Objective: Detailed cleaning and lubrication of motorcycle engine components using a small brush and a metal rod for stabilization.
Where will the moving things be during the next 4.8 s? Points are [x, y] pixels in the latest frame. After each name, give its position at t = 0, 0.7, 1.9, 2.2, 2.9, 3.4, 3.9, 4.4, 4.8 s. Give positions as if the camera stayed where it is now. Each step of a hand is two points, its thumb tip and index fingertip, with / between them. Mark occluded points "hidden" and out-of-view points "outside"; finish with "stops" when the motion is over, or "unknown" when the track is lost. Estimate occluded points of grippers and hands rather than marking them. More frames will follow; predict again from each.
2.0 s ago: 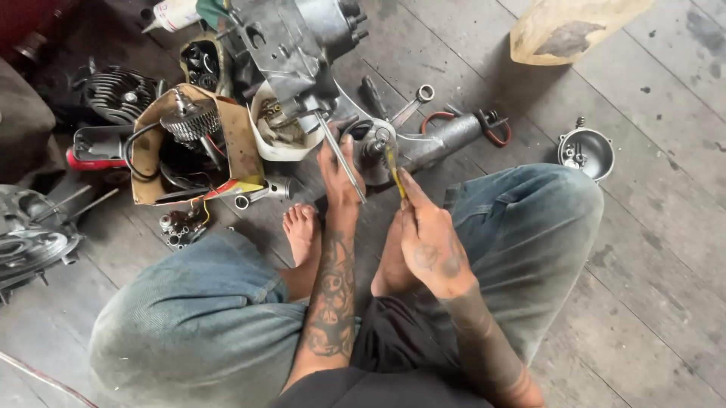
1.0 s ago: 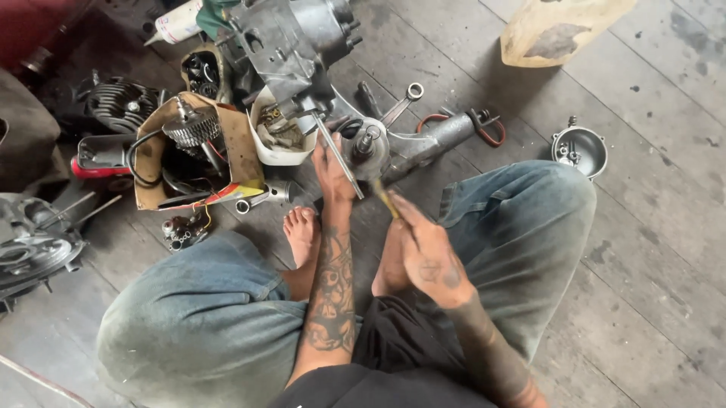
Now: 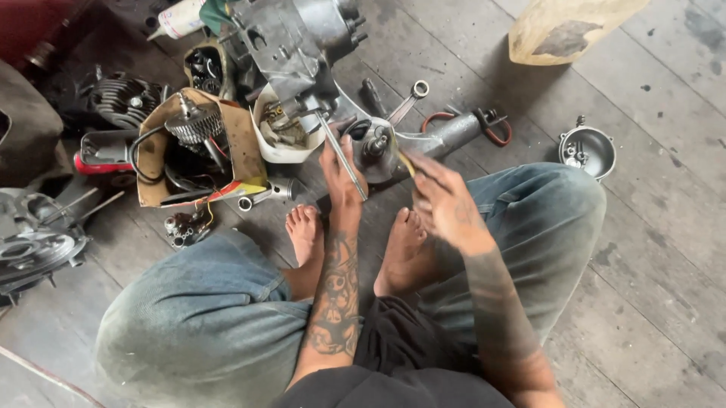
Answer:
small yellow-handled brush: [406, 162] [398, 149] [397, 153] [399, 156] [404, 156] [400, 149] [398, 148] [405, 160] [398, 150]
right hand: [421, 177]/[401, 155] [408, 163]/[394, 135] [409, 172]/[395, 145] [409, 176]/[395, 145] [419, 171]/[399, 148] [410, 161]/[393, 141] [410, 160]/[392, 142] [414, 170]/[398, 154] [408, 169]/[395, 145]

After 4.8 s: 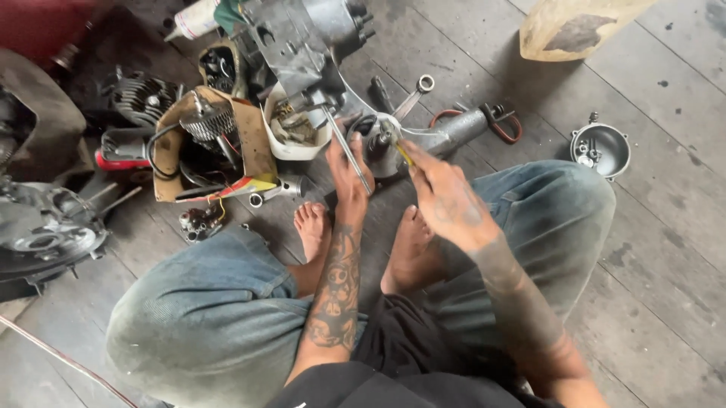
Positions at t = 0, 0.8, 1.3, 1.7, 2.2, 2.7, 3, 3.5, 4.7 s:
small yellow-handled brush: [402, 151] [404, 157] [407, 205] [429, 192] [413, 144] [415, 143] [417, 141] [440, 109] [424, 124]
left hand: [359, 134]/[357, 120] [355, 129]/[356, 127] [354, 132]/[356, 116] [354, 128]/[355, 111] [354, 138]/[368, 117] stops
right hand: [411, 169]/[399, 146] [411, 164]/[397, 143] [420, 217]/[400, 197] [436, 210]/[432, 185] [429, 146]/[417, 137] [429, 144]/[424, 136] [433, 135]/[424, 131] [457, 107]/[457, 110] [431, 120]/[465, 138]

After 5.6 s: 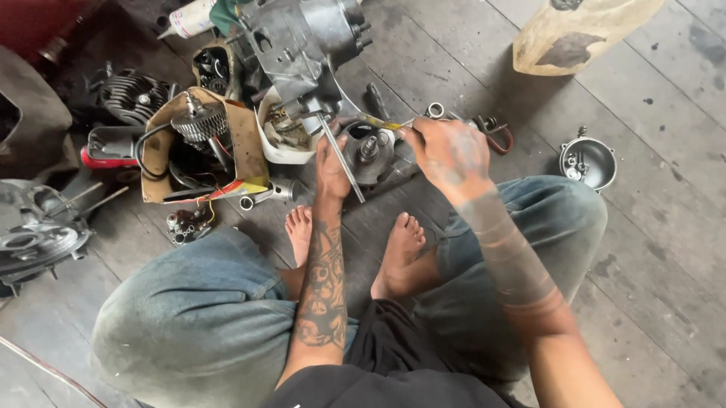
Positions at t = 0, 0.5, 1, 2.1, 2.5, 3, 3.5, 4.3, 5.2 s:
small yellow-handled brush: [391, 127] [403, 137] [404, 135] [420, 150] [393, 139] [388, 135] [388, 128] [385, 125] [381, 126]
right hand: [405, 130]/[421, 142] [418, 140]/[430, 149] [424, 136]/[431, 148] [435, 154]/[446, 157] [428, 176]/[402, 143] [419, 162]/[388, 133] [408, 166]/[389, 127] [408, 171]/[387, 138] [408, 167]/[386, 132]

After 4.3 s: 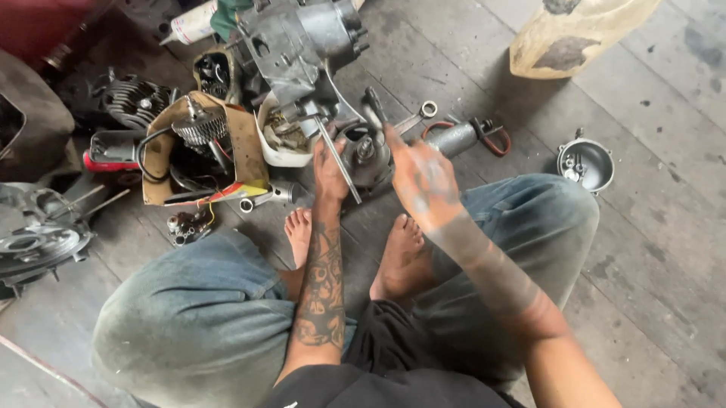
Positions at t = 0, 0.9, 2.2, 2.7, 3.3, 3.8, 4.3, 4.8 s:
small yellow-handled brush: [386, 129] [382, 130] [456, 96] [418, 101] [397, 107] [394, 111] [397, 118] [394, 131]
crankshaft with connecting rod: [364, 153] [367, 154] [369, 155] [368, 154] [367, 162] [370, 167] stops
left hand: [350, 140]/[359, 124] [354, 139]/[360, 125] [348, 151]/[359, 126] [349, 148]/[358, 127] [353, 153]/[360, 133] [355, 162]/[363, 136] [358, 161]/[366, 142] [367, 215]/[362, 141]
right hand: [408, 174]/[388, 142] [408, 170]/[387, 136] [472, 114]/[461, 100] [407, 125]/[421, 115] [394, 135]/[399, 123] [392, 134]/[398, 124] [396, 136]/[392, 129] [389, 161]/[395, 145]

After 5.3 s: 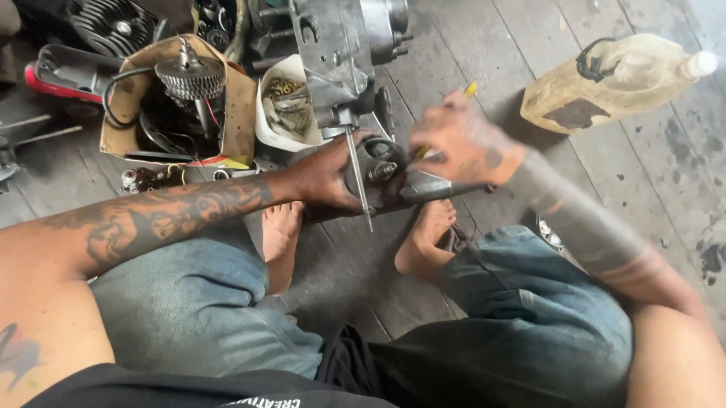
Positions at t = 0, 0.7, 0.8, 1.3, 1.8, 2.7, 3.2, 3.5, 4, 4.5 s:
small yellow-handled brush: [431, 142] [425, 156] [442, 123] [427, 148] [429, 150] [434, 149] [443, 144] [428, 153] [439, 135] [443, 133]
left hand: [369, 214]/[380, 135] [366, 215]/[381, 134] [363, 212]/[381, 135] [365, 218]/[381, 130] [381, 217]/[370, 127] [365, 210]/[378, 141] [369, 203]/[380, 146] [369, 205]/[387, 142] [362, 209]/[393, 145] [368, 207]/[396, 143]
right hand: [407, 168]/[421, 155] [402, 173]/[415, 161] [416, 150]/[429, 141] [413, 166]/[421, 155] [411, 162]/[420, 151] [423, 164]/[433, 157] [423, 156]/[438, 149] [413, 167]/[420, 155] [418, 153]/[421, 143] [416, 158]/[426, 147]

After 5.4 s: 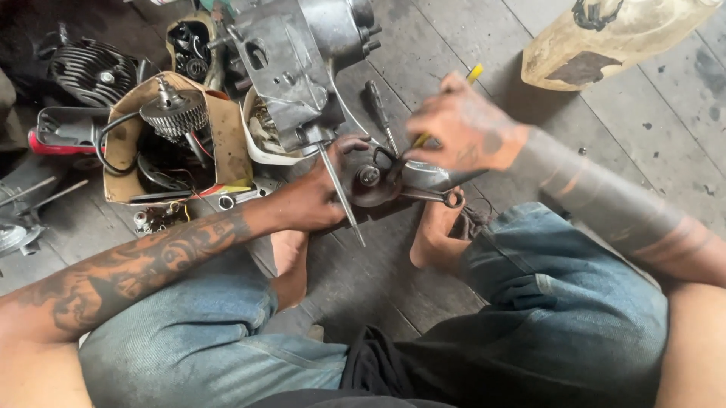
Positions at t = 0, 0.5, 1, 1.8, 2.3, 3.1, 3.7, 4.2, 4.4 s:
small yellow-handled brush: [425, 136] [418, 142] [416, 141] [409, 157] [416, 152] [414, 152] [414, 141] [430, 114] [420, 121]
left hand: [348, 208]/[371, 143] [352, 207]/[372, 147] [379, 213]/[372, 144] [384, 221]/[386, 147] [377, 218]/[376, 138] [389, 216]/[359, 156] [401, 219]/[358, 150] [391, 214]/[347, 149] [396, 217]/[354, 145]
right hand: [406, 161]/[417, 147] [394, 172]/[408, 156] [395, 169]/[408, 156] [392, 187]/[401, 167] [396, 173]/[410, 160] [396, 169]/[414, 159] [389, 164]/[410, 150] [412, 122]/[428, 112] [405, 126]/[420, 120]

